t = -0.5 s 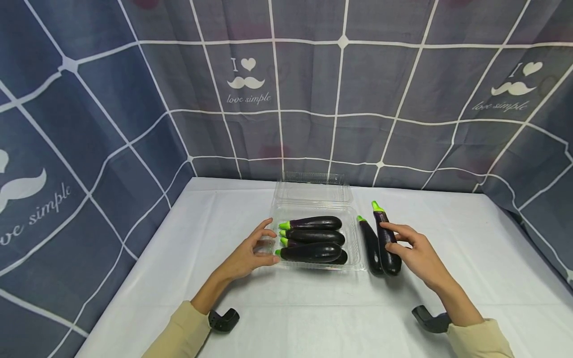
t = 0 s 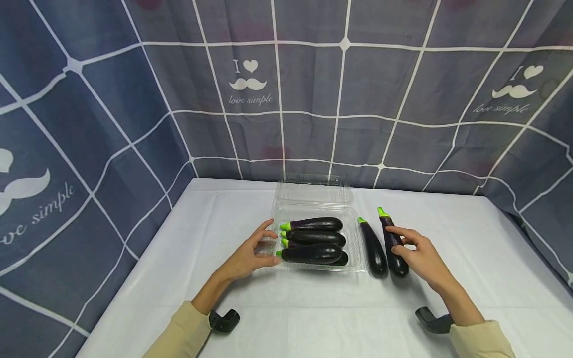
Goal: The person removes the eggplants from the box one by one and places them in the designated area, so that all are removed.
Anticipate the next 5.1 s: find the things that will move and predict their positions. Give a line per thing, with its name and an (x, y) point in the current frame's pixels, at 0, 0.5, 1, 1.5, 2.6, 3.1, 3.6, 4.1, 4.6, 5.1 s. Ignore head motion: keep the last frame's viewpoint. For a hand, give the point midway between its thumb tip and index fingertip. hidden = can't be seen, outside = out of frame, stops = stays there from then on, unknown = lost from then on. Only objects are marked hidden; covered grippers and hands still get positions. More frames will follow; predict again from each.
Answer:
right hand: (392, 238) (389, 242) (387, 241) (385, 243) (385, 242) (387, 242) (391, 239) (386, 233) (369, 236) (354, 240)

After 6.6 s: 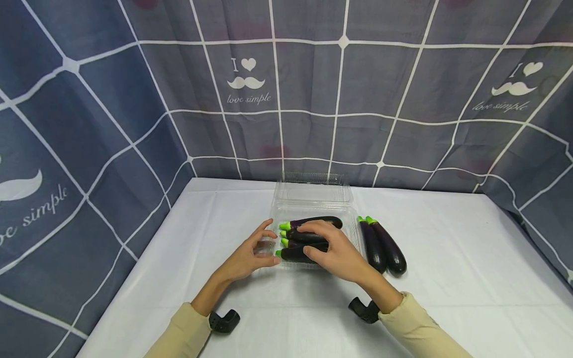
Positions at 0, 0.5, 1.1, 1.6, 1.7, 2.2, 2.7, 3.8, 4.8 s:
dark purple eggplant with green stem: (312, 254) (310, 252) (308, 249) (308, 247) (308, 247) (310, 245) (316, 237) (332, 250) (348, 253)
right hand: (298, 241) (298, 247) (301, 252) (301, 254) (301, 255) (303, 251) (307, 241) (321, 246) (340, 250)

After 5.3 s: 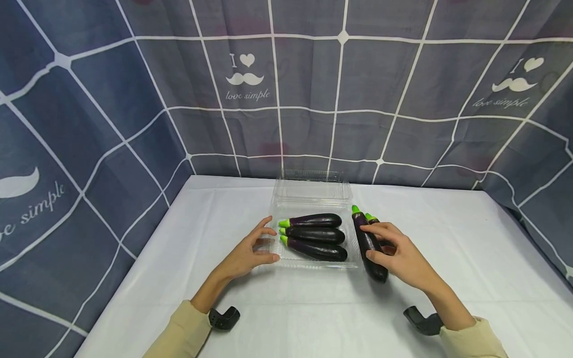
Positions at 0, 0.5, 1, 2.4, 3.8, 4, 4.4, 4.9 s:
dark purple eggplant with green stem: (370, 246) (388, 244) (403, 245) stops
right hand: (362, 241) (381, 239) (395, 238) (401, 237) stops

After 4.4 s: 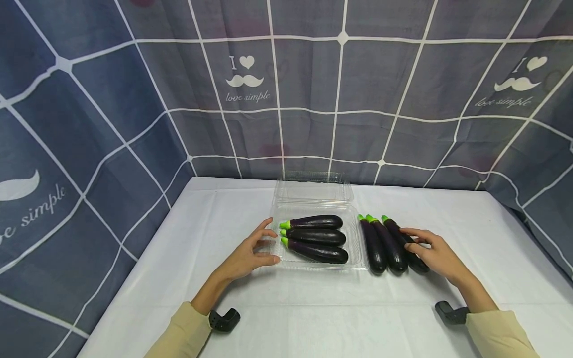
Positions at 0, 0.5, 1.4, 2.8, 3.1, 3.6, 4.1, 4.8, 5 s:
right hand: (405, 238) (403, 237) (378, 239) (315, 247) (310, 250) (308, 254) (307, 254) (309, 250) (309, 249)

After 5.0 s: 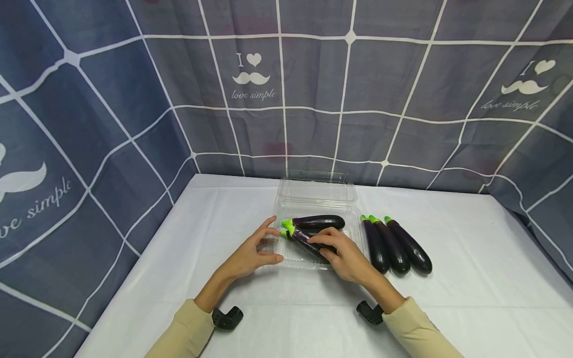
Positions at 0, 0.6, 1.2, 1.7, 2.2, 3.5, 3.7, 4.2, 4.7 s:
dark purple eggplant with green stem: (316, 247) (319, 242) (323, 237) (322, 237) (329, 231) (338, 231) (338, 230) (339, 230) (342, 233)
right hand: (312, 248) (315, 243) (319, 239) (320, 238) (324, 236) (335, 226) stops

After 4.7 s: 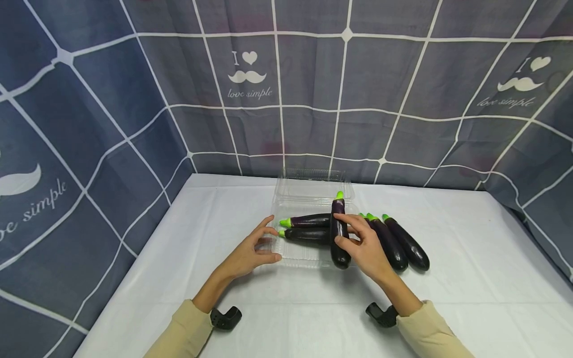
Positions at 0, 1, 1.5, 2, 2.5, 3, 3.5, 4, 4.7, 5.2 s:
dark purple eggplant with green stem: (339, 232) (392, 238) (419, 238) (429, 241) (431, 241) (427, 243) stops
right hand: (334, 227) (387, 235) (413, 235) (426, 234) (429, 234) (425, 237) (424, 238) (425, 246) stops

